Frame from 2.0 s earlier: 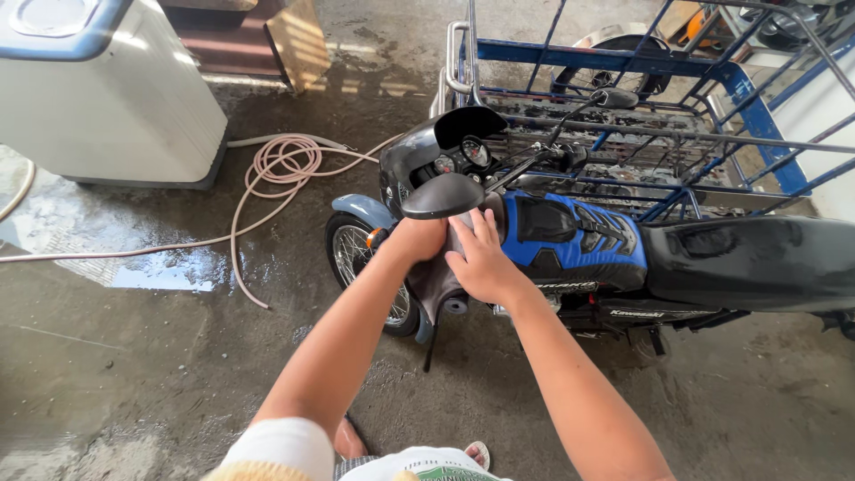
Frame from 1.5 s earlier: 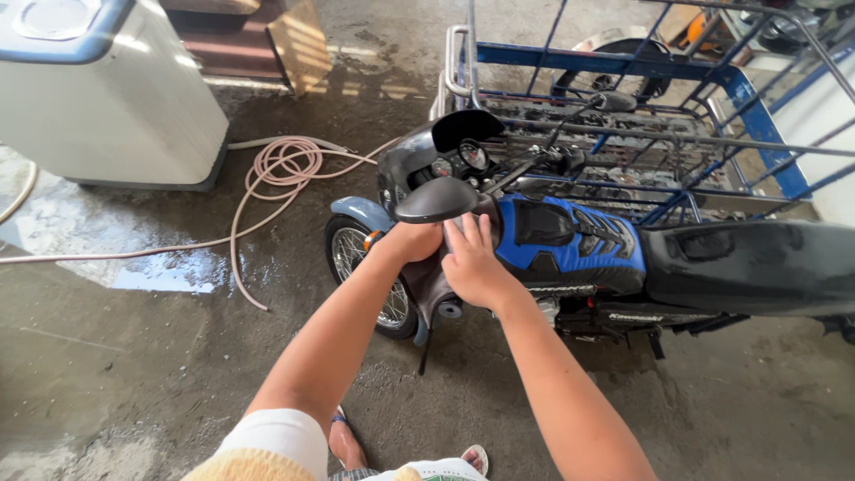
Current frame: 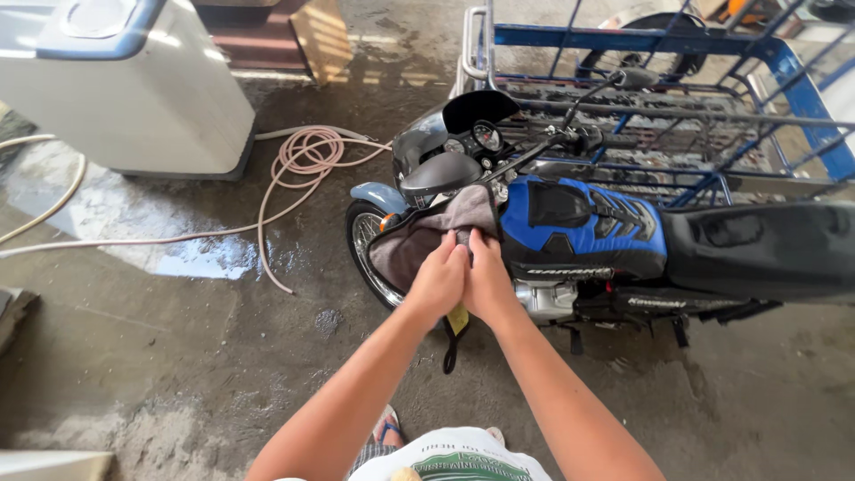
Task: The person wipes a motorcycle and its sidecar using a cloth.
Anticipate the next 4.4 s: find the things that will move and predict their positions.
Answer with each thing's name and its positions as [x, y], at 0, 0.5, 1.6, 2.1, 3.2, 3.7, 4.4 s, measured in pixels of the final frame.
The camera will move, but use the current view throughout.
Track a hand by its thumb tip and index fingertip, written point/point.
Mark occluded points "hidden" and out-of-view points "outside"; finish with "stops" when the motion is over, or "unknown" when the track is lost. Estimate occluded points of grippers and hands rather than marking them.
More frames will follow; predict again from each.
grey and yellow microfiber cloth: [430, 240] [431, 249] [458, 261] [642, 308] [551, 217] [540, 219] [553, 215]
left hand: [462, 246]/[459, 231] [458, 269]/[452, 282] [517, 299]/[515, 280] [644, 309]/[635, 283] [563, 240]/[554, 210] [542, 207]/[522, 187] [553, 201]/[540, 185]
right hand: [458, 255]/[477, 227] [469, 262]/[483, 258] [558, 280]/[555, 272] [685, 281]/[673, 278] [571, 241]/[578, 214] [542, 205]/[547, 183] [548, 197]/[541, 185]

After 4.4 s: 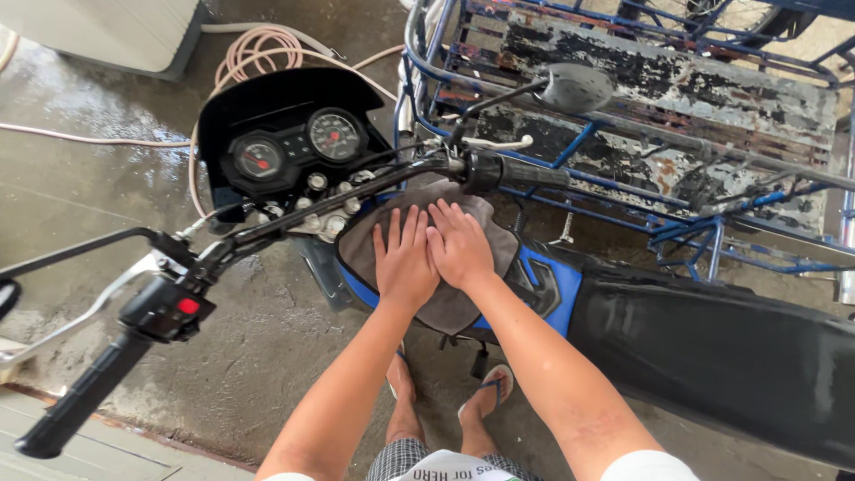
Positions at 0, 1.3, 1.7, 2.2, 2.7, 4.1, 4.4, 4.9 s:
grey and yellow microfiber cloth: [430, 261] [514, 273] [523, 273] [537, 294] [470, 327] [432, 291] [397, 262] [406, 265]
left hand: [432, 243]/[423, 214] [518, 247]/[504, 219] [532, 263]/[523, 231] [544, 326]/[549, 290] [466, 373]/[462, 329] [482, 274]/[457, 243] [435, 227]/[412, 205] [438, 229]/[411, 207]
right hand: [432, 233]/[433, 208] [519, 242]/[515, 225] [531, 259]/[530, 235] [542, 319]/[557, 286] [468, 373]/[478, 332] [491, 257]/[496, 229] stops

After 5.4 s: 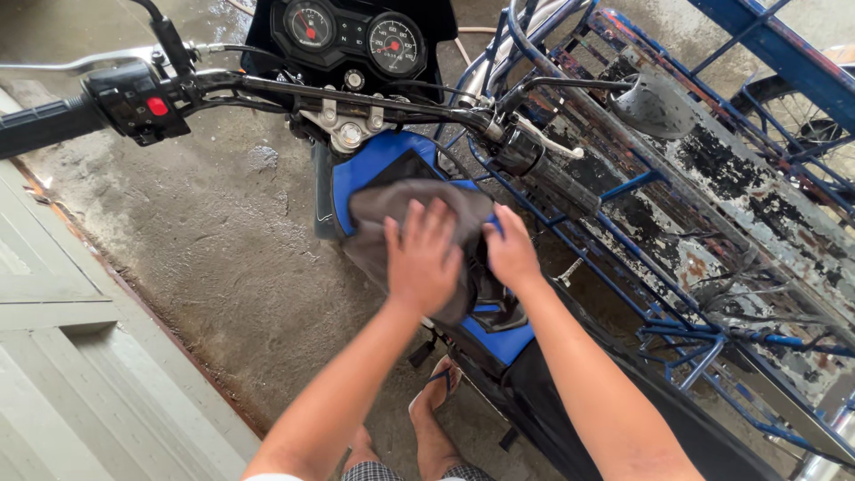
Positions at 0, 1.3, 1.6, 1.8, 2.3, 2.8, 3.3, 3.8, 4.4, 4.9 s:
grey and yellow microfiber cloth: [417, 240] [466, 253] [422, 188] [421, 183] [482, 280] [510, 305] [748, 185] [574, 119] [596, 144] [596, 111]
left hand: [459, 251]/[451, 214] [405, 211]/[385, 169] [402, 211]/[381, 169] [400, 213]/[380, 169] [408, 211]/[381, 165] [493, 286]/[490, 268] [724, 145]/[793, 122] [522, 105]/[515, 86] [566, 112]/[564, 75] [493, 94]/[499, 82]
right hand: [485, 225]/[497, 202] [479, 224]/[493, 210] [408, 169]/[409, 141] [422, 166]/[426, 145] [498, 267]/[510, 247] [528, 290]/[537, 273] [733, 205]/[759, 199] [600, 75]/[612, 79] [619, 81]/[627, 96] [515, 71]/[528, 109]

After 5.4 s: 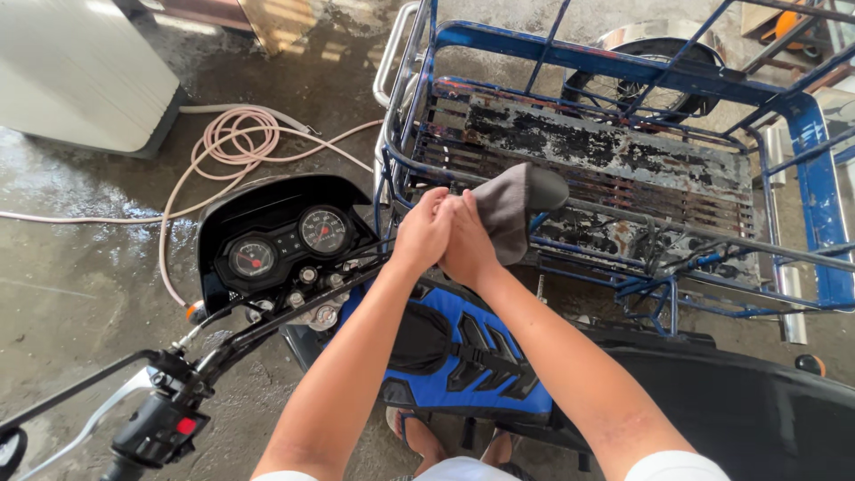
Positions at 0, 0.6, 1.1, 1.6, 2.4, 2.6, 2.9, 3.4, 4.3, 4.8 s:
grey and yellow microfiber cloth: [505, 210] [470, 227] [495, 298] [442, 247] [430, 256] [436, 254] [430, 258] [437, 259] [477, 261] [509, 289]
left hand: [449, 205]/[444, 189] [444, 241]/[435, 244] [461, 300]/[452, 300] [468, 275]/[448, 243] [440, 257]/[448, 262] [430, 252]/[433, 256] [434, 263]/[436, 256] [448, 270]/[471, 269] [507, 265]/[511, 268] [534, 290]/[531, 291]
right hand: [430, 240]/[429, 209] [495, 235]/[510, 229] [538, 244]/[543, 242] [461, 256]/[464, 233] [449, 242]/[451, 249] [461, 259]/[461, 244] [447, 241]/[451, 242] [466, 262]/[477, 252] [534, 265]/[536, 252] [578, 300]/[574, 293]

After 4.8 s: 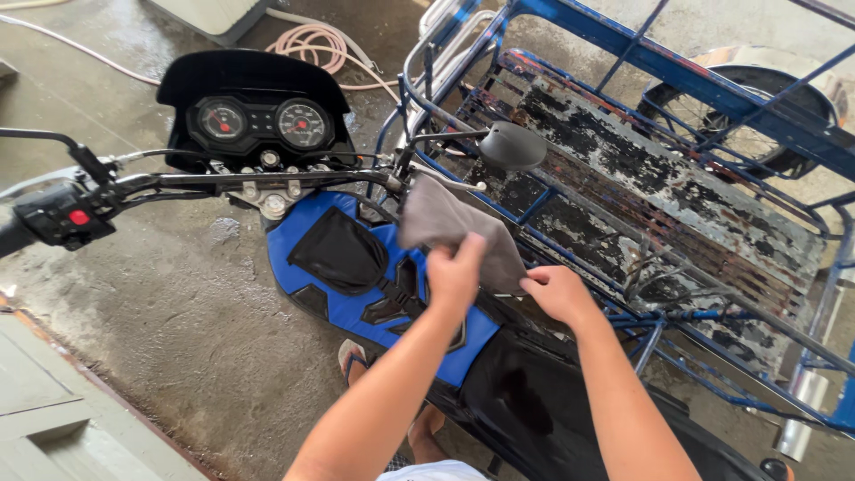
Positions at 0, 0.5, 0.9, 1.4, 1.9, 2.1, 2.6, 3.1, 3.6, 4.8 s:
grey and yellow microfiber cloth: [457, 234] [513, 232] [510, 196] [465, 172] [463, 211] [473, 207] [451, 182] [422, 195] [298, 185] [281, 160]
left hand: [473, 235]/[475, 240] [545, 267]/[521, 264] [531, 224]/[516, 214] [424, 174]/[412, 152] [403, 178]/[396, 166] [402, 184]/[396, 171] [451, 204]/[440, 206] [365, 194]/[365, 204] [217, 193]/[234, 216] [232, 181]/[247, 176]
right hand: [524, 273]/[526, 267] [522, 255]/[513, 249] [531, 208]/[513, 207] [452, 153]/[452, 146] [459, 193]/[462, 196] [469, 188]/[473, 192] [456, 217]/[458, 195] [394, 197]/[404, 175] [242, 160]/[262, 165] [246, 167]/[252, 149]

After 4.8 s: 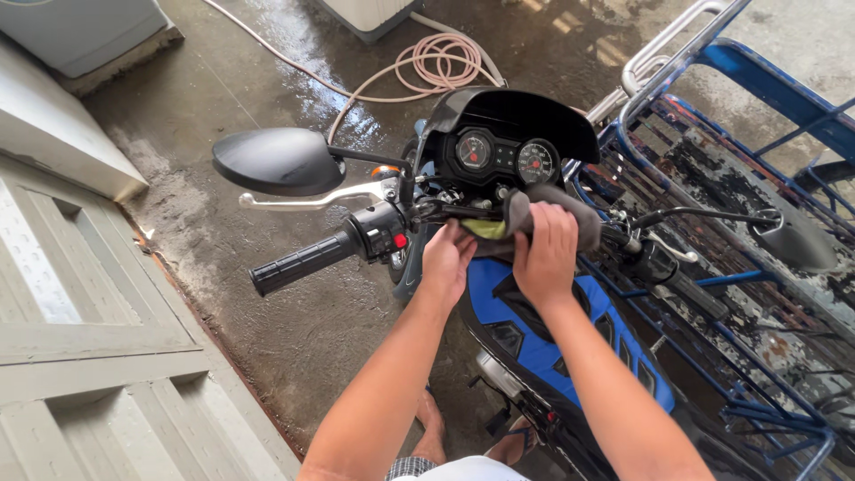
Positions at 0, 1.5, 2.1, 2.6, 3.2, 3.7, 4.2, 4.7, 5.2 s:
grey and yellow microfiber cloth: [528, 222] [505, 223] [509, 224] [517, 248] [549, 341] [590, 350] [552, 314] [558, 319] [563, 357]
left hand: [454, 224]/[464, 220] [484, 217]/[482, 208] [486, 227]/[465, 218] [497, 271]/[488, 274] [545, 372]/[525, 370] [575, 353]/[564, 354] [535, 334]/[510, 320] [578, 348]/[554, 311] [557, 384]/[535, 347]
right hand: [513, 231]/[523, 215] [484, 266]/[505, 214] [499, 261]/[543, 214] [520, 295]/[525, 256] [569, 388]/[559, 347] [580, 353]/[582, 323] [532, 267]/[537, 237] [562, 300]/[570, 267] [566, 368]/[581, 331]

